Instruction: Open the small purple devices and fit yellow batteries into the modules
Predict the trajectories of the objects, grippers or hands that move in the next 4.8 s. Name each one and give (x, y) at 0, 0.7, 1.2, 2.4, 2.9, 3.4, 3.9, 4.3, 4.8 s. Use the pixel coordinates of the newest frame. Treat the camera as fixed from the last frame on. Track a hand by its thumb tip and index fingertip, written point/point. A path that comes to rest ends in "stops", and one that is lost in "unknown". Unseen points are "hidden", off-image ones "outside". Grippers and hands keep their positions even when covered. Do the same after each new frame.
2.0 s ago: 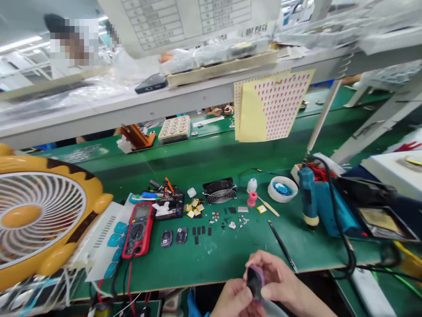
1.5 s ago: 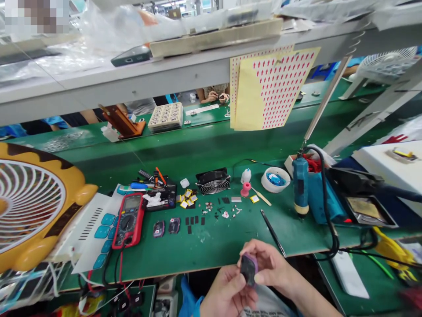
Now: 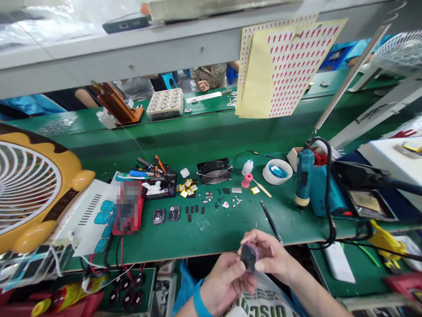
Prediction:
small purple device: (249, 257) (248, 258) (249, 258) (248, 257) (248, 257) (248, 257) (247, 256) (247, 256) (245, 238)
left hand: (240, 263)/(250, 270) (239, 264)/(249, 271) (239, 263)/(248, 270) (240, 263)/(248, 270) (239, 263)/(248, 270) (239, 263)/(248, 270) (240, 262)/(248, 270) (241, 262)/(250, 273) (223, 235)/(227, 242)
right hand: (259, 273)/(241, 246) (258, 272)/(241, 247) (258, 273)/(241, 247) (257, 274)/(240, 246) (254, 274)/(240, 247) (254, 274)/(240, 246) (254, 274)/(240, 246) (253, 275)/(241, 246) (247, 247)/(242, 230)

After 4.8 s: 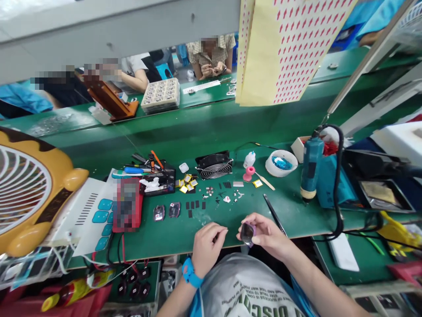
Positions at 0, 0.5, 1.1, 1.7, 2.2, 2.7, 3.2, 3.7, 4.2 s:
small purple device: (247, 233) (245, 231) (246, 232) (248, 233) (247, 233) (245, 246) (234, 249) (237, 255) (238, 260)
left hand: (224, 230)/(229, 237) (222, 225)/(227, 232) (229, 225)/(230, 231) (224, 224)/(231, 232) (225, 226)/(231, 231) (252, 261)/(246, 237) (242, 269)/(233, 237) (249, 270)/(239, 247) (242, 262)/(239, 246)
right hand: (250, 243)/(244, 224) (249, 245)/(240, 225) (251, 246)/(240, 225) (253, 244)/(242, 226) (251, 246)/(241, 227) (247, 261)/(240, 239) (233, 260)/(228, 239) (236, 265)/(230, 244) (231, 279)/(241, 246)

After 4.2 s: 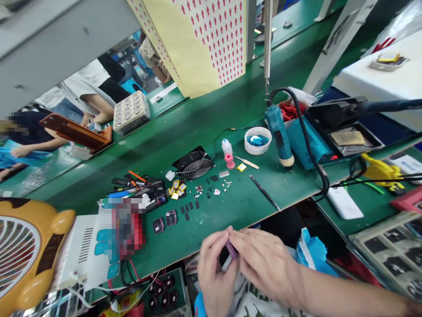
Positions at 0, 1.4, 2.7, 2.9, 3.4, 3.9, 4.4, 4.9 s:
small purple device: (231, 249) (232, 249) (228, 224) (232, 223) stops
yellow-edged battery: hidden (214, 261) (218, 231) (220, 232) hidden hidden hidden hidden
black tweezers: (264, 193) (264, 193) (264, 193) (264, 193) (256, 197) (260, 225) (261, 227) (260, 217)
left hand: (236, 249)/(229, 236) (246, 261)/(224, 235) (220, 231)/(215, 226) (224, 232)/(225, 227) (232, 228)/(238, 228) (232, 227)/(236, 233) (232, 227)/(235, 232) (231, 224)/(232, 227)
right hand: (233, 267)/(226, 236) (243, 254)/(233, 244) (235, 222)/(224, 227) (246, 212)/(244, 208) (249, 199)/(249, 199) (245, 225)/(235, 231) (247, 225)/(236, 232) (243, 222)/(235, 225)

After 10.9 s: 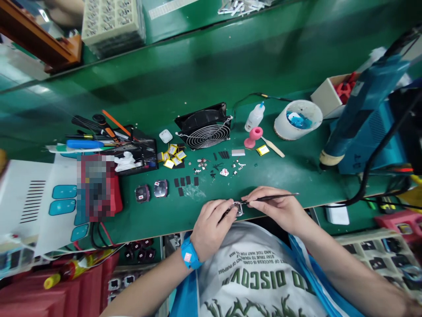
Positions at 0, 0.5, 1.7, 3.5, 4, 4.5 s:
small purple device: (236, 209) (231, 211) (229, 214) (226, 218) (224, 210) (226, 216)
black tweezers: (269, 198) (261, 219) (261, 216) (255, 227) (249, 210) (258, 222)
left hand: (230, 215)/(240, 208) (221, 214)/(227, 208) (221, 226)/(233, 227) (223, 226)/(230, 223) unknown
right hand: (246, 202)/(246, 206) (242, 219)/(240, 225) (239, 216)/(237, 224) (234, 224)/(231, 232) (224, 223)/(230, 214) (235, 221)/(232, 225)

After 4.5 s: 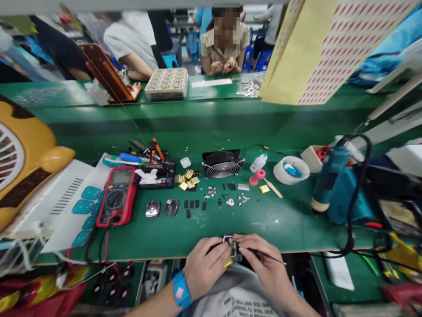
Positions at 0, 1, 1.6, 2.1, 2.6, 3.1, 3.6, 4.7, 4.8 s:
black tweezers: (262, 254) (264, 251) (264, 249) (263, 248) (261, 254) (260, 257) (260, 252) (260, 247) (265, 233)
left hand: (223, 255)/(237, 253) (228, 259)/(232, 253) (229, 261)/(231, 254) (228, 262)/(232, 255) (229, 262)/(233, 257) (229, 263)/(234, 259) (228, 261)/(233, 258) (228, 258)/(232, 251) (225, 257)/(231, 249)
right hand: (240, 249)/(237, 254) (241, 244)/(238, 249) (244, 245)/(238, 249) (244, 247)/(238, 251) (242, 250)/(230, 253) (240, 255)/(227, 248) (239, 249)/(227, 247) (239, 242)/(236, 248) (248, 231)/(243, 239)

